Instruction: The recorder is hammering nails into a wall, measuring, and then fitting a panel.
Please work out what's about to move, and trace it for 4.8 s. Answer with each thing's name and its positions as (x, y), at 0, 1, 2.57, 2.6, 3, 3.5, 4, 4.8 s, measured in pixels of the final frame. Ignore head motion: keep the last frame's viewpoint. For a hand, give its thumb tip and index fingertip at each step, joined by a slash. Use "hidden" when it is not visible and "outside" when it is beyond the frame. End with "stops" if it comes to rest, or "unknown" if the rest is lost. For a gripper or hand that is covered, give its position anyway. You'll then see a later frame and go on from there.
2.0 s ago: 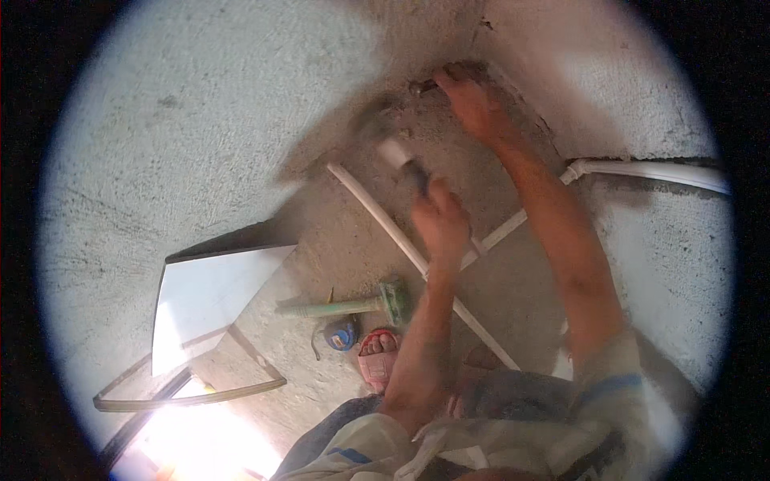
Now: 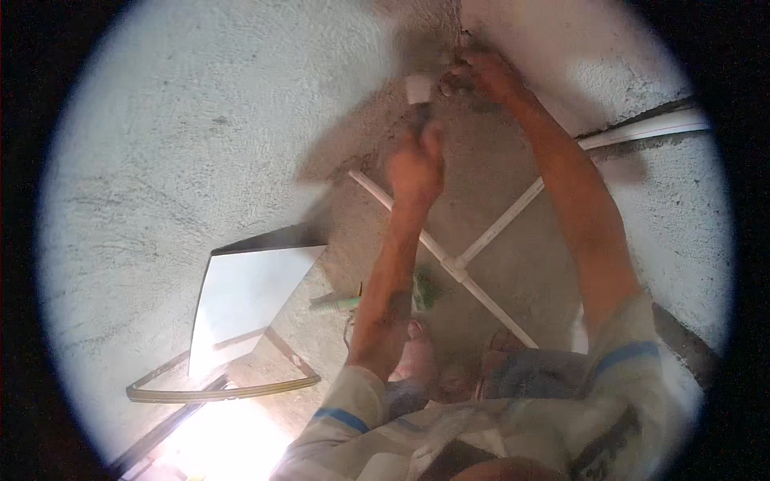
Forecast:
claw hammer with steel shaft and black grip: (419, 106) (361, 167) (376, 183) (422, 153) (455, 110) (366, 164) (453, 84) (391, 147)
dark steel chisel: (460, 75) (480, 57) (447, 84) (448, 83) (480, 73) (492, 53) (494, 58) (488, 56)
left hand: (439, 131)/(416, 136) (367, 189)/(388, 211) (424, 185)/(422, 189) (432, 176)/(432, 183) (452, 137)/(444, 152) (383, 188)/(384, 200) (455, 111)/(431, 114) (396, 179)/(384, 189)
right hand: (468, 71)/(469, 55) (485, 55)/(480, 49) (453, 89)/(447, 73) (456, 88)/(450, 73) (468, 74)/(466, 60) (491, 57)/(496, 48) (487, 61)/(494, 50) (479, 56)/(482, 43)

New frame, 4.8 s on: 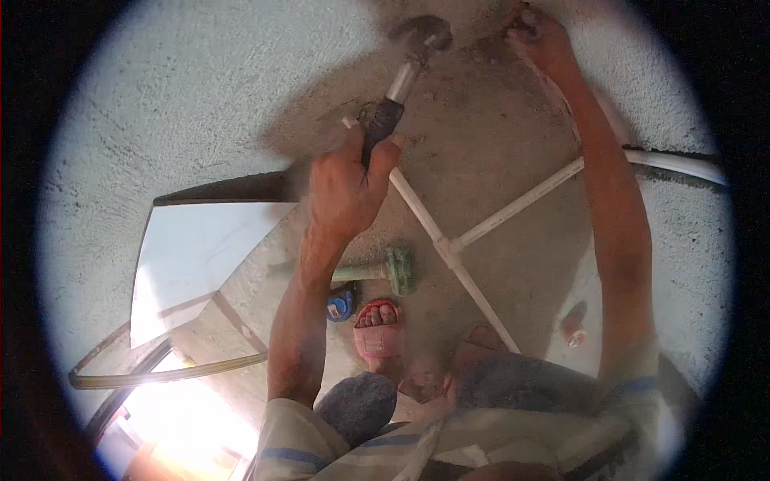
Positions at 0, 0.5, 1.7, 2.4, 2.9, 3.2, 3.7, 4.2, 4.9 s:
claw hammer with steel shaft and black grip: (395, 99) (461, 34) (351, 172) (551, 269) (544, 371) (542, 375) (548, 360) (543, 365) (544, 374)
dark steel chisel: (520, 26) (514, 30) (466, 180) hidden hidden hidden hidden hidden hidden
left hand: (396, 141)/(372, 152) (477, 59)/(440, 71) (354, 207)/(344, 193) (345, 266)/(334, 240) (432, 151)/(406, 121) (431, 125)/(401, 99) (450, 137)/(431, 108) (477, 144)/(476, 102) (523, 103)/(519, 68)
right hand: (511, 24)/(515, 12) (507, 26)/(505, 21) (459, 128)/(443, 136) (545, 280)/(549, 264) (531, 390)/(541, 369) (524, 396)/(532, 379) (530, 383)/(538, 367) (527, 383)/(537, 362) (526, 391)/(537, 376)

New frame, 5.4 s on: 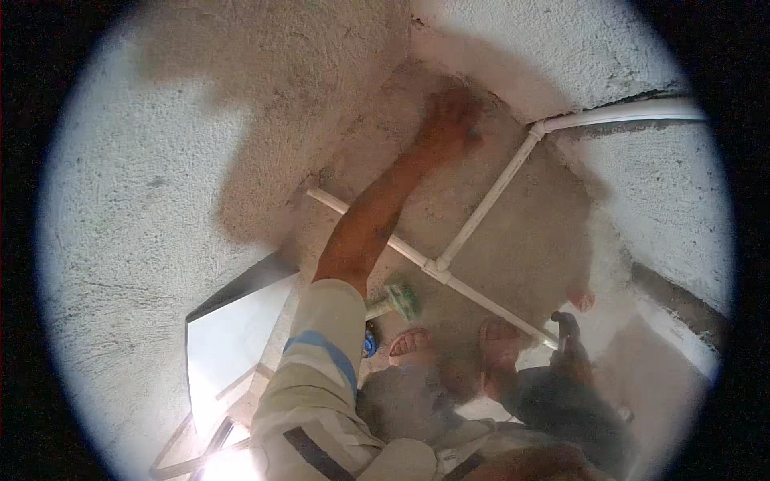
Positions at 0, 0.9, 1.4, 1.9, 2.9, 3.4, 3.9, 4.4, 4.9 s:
claw hammer with steel shaft and black grip: (567, 338) (566, 344) (561, 336) (562, 341) (523, 365) (528, 363) (556, 345) (540, 375) (542, 396)
left hand: (478, 129)/(469, 102) (436, 155)/(436, 128) (476, 169)/(484, 140) (474, 146)/(482, 125) (537, 220)/(542, 187) (517, 250)/(521, 217) (444, 188)/(447, 159) (454, 186)/(470, 170) (522, 228)/(517, 192)
right hand: (556, 355)/(560, 335) (558, 355)/(558, 346) (548, 357)/(556, 331) (548, 360)/(556, 323) (523, 385)/(522, 360) (527, 377)/(532, 345) (543, 363)/(551, 334) (507, 339)/(515, 318) (524, 411)/(542, 396)

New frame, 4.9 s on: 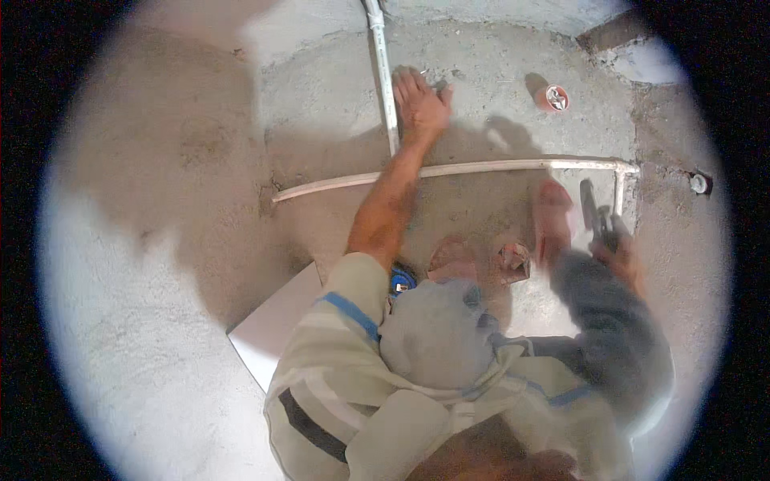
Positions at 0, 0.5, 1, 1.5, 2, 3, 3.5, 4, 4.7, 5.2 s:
claw hammer with steel shaft and black grip: (600, 222) (604, 254) (601, 273) (593, 267) (593, 267) (593, 267) (593, 267) (593, 267) hidden hidden
left hand: (450, 93)/(420, 72) (445, 62)/(414, 36) (462, 112)/(440, 80) (498, 123)/(497, 101) (511, 146)/(505, 125) (470, 131)/(455, 115) (479, 164)/(462, 161) (485, 215)/(481, 182) (529, 226)/(526, 210) (388, 277)/(365, 269)
right hand: (594, 250)/(604, 225) (591, 269)/(601, 260) (601, 258)/(610, 242) (558, 183)/(556, 159) (551, 176)/(543, 153) (554, 172)/(548, 157) (556, 169)/(548, 154) (554, 168)/(546, 151) (553, 170)/(548, 155) (534, 165)/(524, 154)

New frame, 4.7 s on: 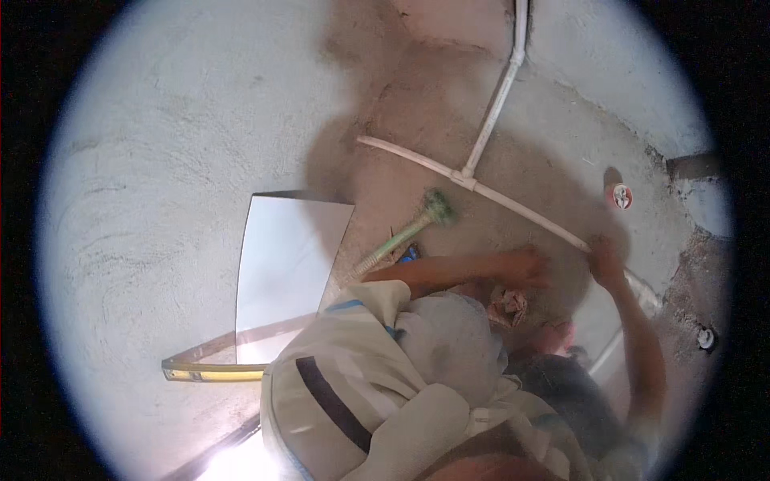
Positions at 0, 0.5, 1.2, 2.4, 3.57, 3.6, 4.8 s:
green mallet: (407, 232) (407, 232) (410, 230) (356, 305) stops
yellow spirit level: (223, 373) (223, 373) (223, 373) (223, 373) (205, 358) (203, 358) outside
left hand: (542, 286)/(547, 274) (403, 250)/(390, 231) (408, 246)/(402, 231) (404, 251)/(386, 243) (286, 361)/(276, 378) (285, 360)/(277, 378) (446, 241)/(425, 221)
right hand: (589, 256)/(592, 241) (573, 233)/(570, 219) (483, 204)/(483, 198) (415, 283)/(405, 269) (373, 193)/(369, 185) (365, 202)/(359, 193) outside

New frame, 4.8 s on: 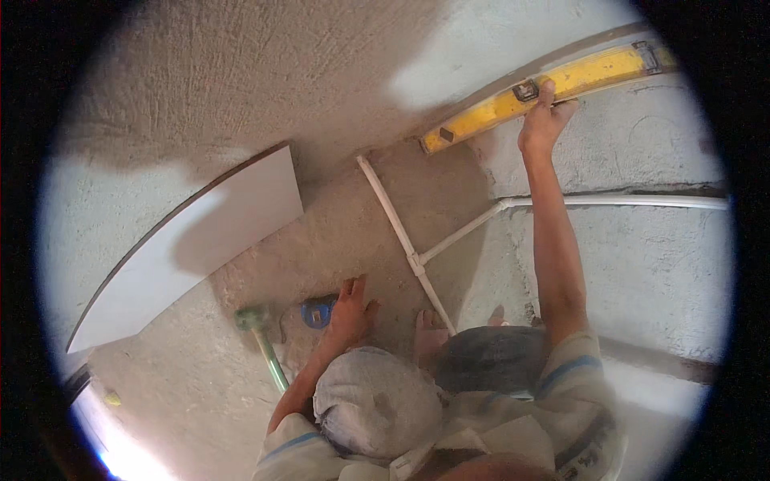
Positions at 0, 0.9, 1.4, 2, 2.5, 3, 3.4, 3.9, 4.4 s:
yellow spirit level: (535, 91) (580, 126) (591, 147) (535, 106) (523, 81) (527, 84) (519, 81) (461, 206) hidden
left hand: (374, 306)/(362, 277) (443, 245)/(420, 182) (458, 199)/(458, 178) (420, 191)/(414, 159) (389, 320)/(384, 296) (388, 312)/(386, 292) (386, 298)/(383, 288) (403, 305)/(299, 246) (121, 424)/(114, 421)
right hand: (545, 82)/(557, 83) (614, 99)/(589, 85) (643, 125)/(623, 108) (521, 98)/(525, 95) (503, 74)/(509, 78) (506, 74)/(512, 80) (510, 93)/(503, 90) (476, 286)/(407, 135) (383, 177)/(369, 132)

